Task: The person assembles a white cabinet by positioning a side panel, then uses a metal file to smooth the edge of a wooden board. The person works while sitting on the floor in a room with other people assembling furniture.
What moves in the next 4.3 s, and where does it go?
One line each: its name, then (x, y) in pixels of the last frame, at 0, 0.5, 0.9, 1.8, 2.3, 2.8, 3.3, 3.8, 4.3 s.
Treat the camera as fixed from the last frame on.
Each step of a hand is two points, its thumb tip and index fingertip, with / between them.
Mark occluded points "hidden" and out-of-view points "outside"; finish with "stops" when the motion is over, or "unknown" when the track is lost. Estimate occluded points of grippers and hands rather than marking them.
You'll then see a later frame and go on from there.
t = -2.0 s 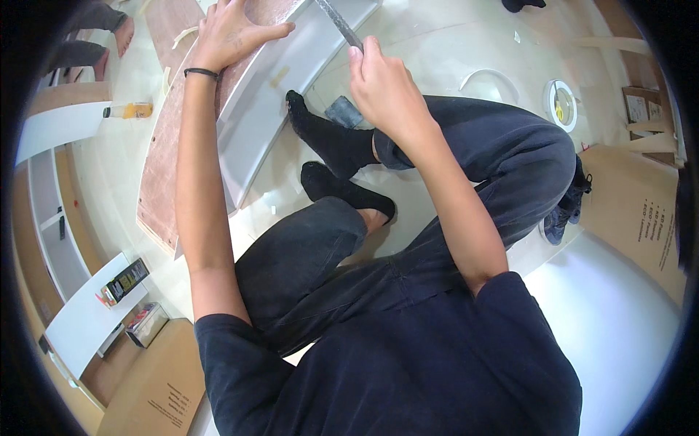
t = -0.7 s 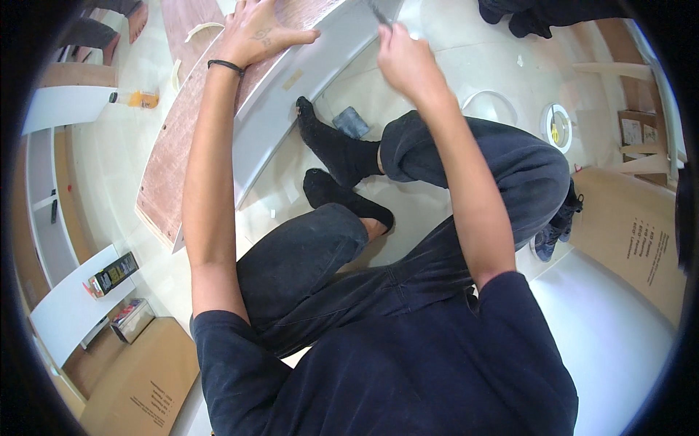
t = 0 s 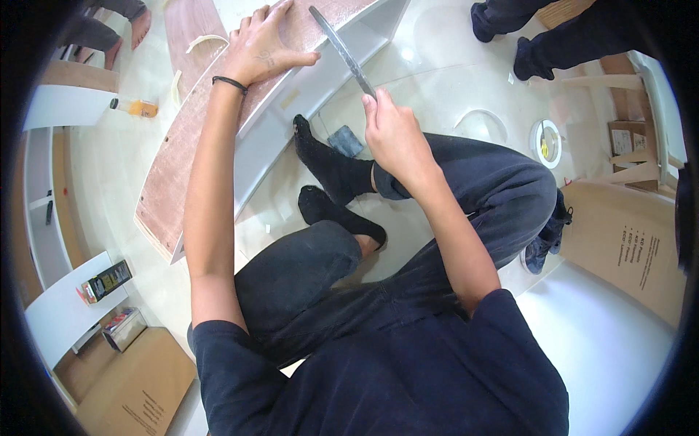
metal file with red handle: (359, 78) (417, 80) (393, 108) (388, 111) (385, 112) (384, 111) (324, 164) (335, 125) (338, 126)
left hand: (309, 64)/(279, 4) (307, 51)/(302, 5) (340, 23)/(329, 19) (260, 16)/outside (255, 114)/(274, 73) (252, 126)/(216, 66) (252, 129)/(213, 68) (256, 125)/(213, 64) (258, 122)/(212, 61)
right hand: (366, 88)/(374, 98) (407, 78)/(395, 84) (387, 106)/(378, 110) (382, 108)/(374, 109) (379, 109)/(370, 110) (377, 125)/(372, 119) (336, 183)/(347, 184) (346, 142)/(358, 149) (353, 139)/(364, 146)

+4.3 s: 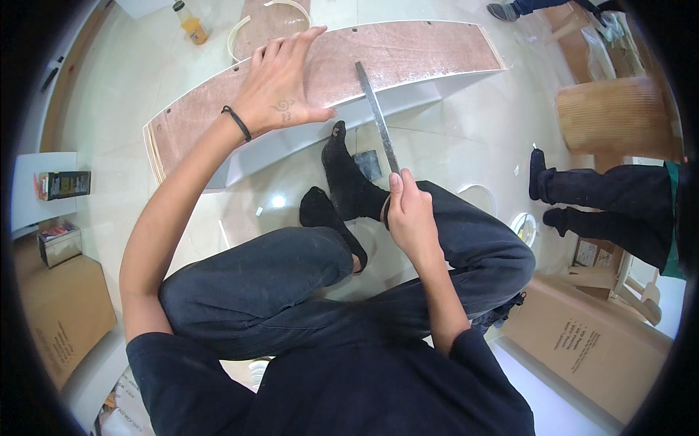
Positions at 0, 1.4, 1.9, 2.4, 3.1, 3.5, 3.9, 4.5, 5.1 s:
metal file with red handle: (389, 150) (398, 152) (382, 232) (373, 228) (395, 241) (400, 238) (398, 236) (374, 213) (388, 105)
left hand: (326, 108)/(327, 29) (310, 119)/(304, 33) (311, 107)/(356, 78) (359, 93)/(408, 74) (366, 112)/(404, 84) (315, 101)/(335, 86) (319, 110)/(348, 91) (293, 117)/(303, 62) (263, 124)/(229, 65)
right hand: (399, 168)/(399, 178) (396, 177)/(396, 184) (378, 255)/(374, 264) (379, 254)/(370, 263) (391, 259)/(376, 263) (394, 257)/(378, 261) (393, 253)/(377, 256) (379, 236)/(379, 226) (385, 141)/(389, 139)

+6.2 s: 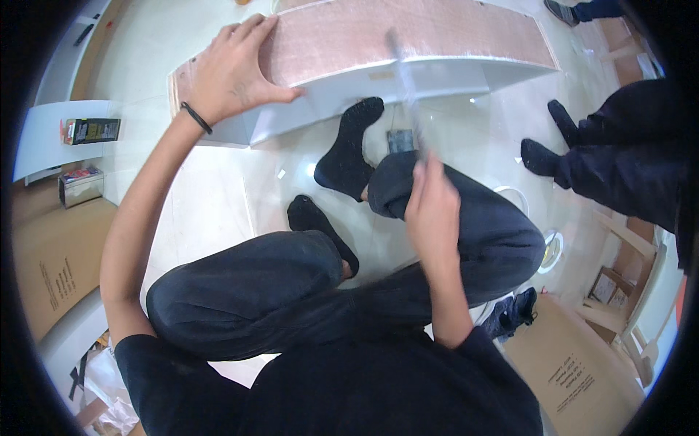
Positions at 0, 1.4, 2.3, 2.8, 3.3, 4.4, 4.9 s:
metal file with red handle: (417, 133) (359, 151) (359, 205) (365, 170) (400, 97) (380, 125) (360, 140)
left hand: (288, 88)/(272, 15) (256, 101)/(247, 42) (389, 74)/(431, 54) (313, 81)/(321, 24) (291, 91)/(279, 13) (301, 92)/(278, 16) (294, 93)/(271, 19)
right hand: (415, 167)/(430, 144) (354, 186)/(361, 176) (347, 231)/(351, 215) (361, 200)/(367, 187) (392, 122)/(402, 130) (371, 147)/(378, 155) (357, 156)/(367, 160)

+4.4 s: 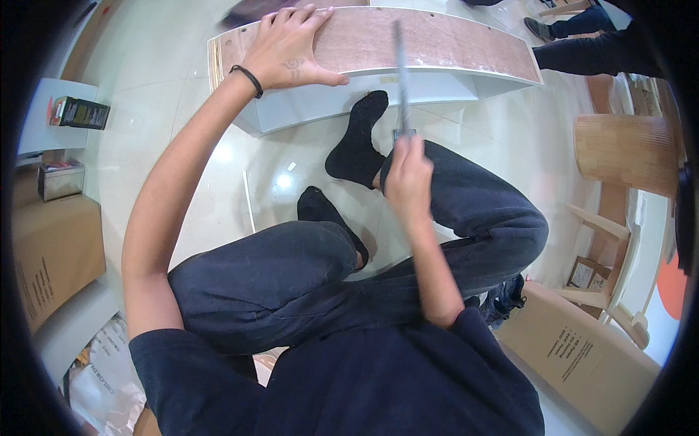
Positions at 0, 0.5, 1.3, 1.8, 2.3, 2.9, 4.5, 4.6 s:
metal file with red handle: (404, 118) (386, 130) (379, 127) (400, 97) (378, 136) (376, 91) (408, 100) (405, 104)
right hand: (397, 137)/(400, 145) (385, 143)/(391, 149) (382, 141)/(390, 145) (391, 122)/(396, 127) (381, 147)/(387, 150) (365, 116)/(373, 117) (397, 113)/(402, 121) (391, 122)/(396, 129)

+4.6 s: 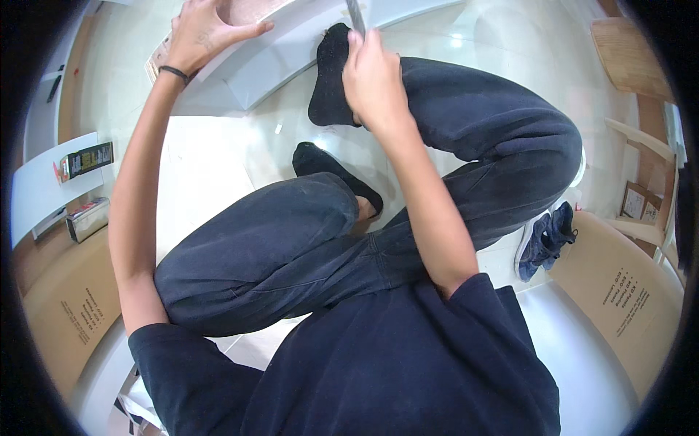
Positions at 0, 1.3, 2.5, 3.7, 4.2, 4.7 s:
metal file with red handle: (358, 22) (347, 72) (361, 2) (342, 52) (338, 43) (345, 46)
right hand: (347, 45)/(361, 51) (350, 90)/(361, 90) (360, 34)/(369, 42) (347, 73)/(360, 80) (343, 59)/(353, 65) (353, 57)/(366, 63)

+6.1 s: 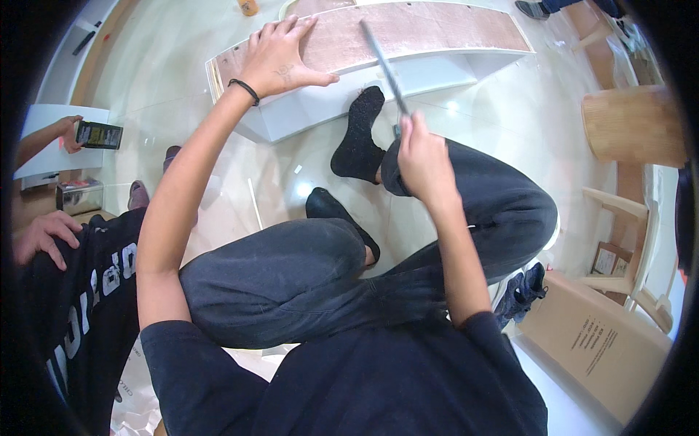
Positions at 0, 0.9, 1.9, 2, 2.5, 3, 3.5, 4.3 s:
metal file with red handle: (401, 104) (414, 88) (383, 112) (421, 110) (484, 124) (518, 143) (565, 198) (467, 212)
left hand: (323, 79)/(314, 15) (319, 77)/(315, 13) (321, 79)/(315, 14) (329, 76)/(328, 16) (371, 66)/(371, 61) (349, 27)/(342, 30) (409, 137)/(425, 102) (345, 35)/outside
right hand: (404, 120)/(409, 125) (408, 113)/(413, 119) (394, 130)/(397, 140) (425, 124)/(416, 139) (481, 138)/(466, 153) (524, 165)/(502, 175) (560, 204)/(550, 202) (460, 222)/(468, 218)

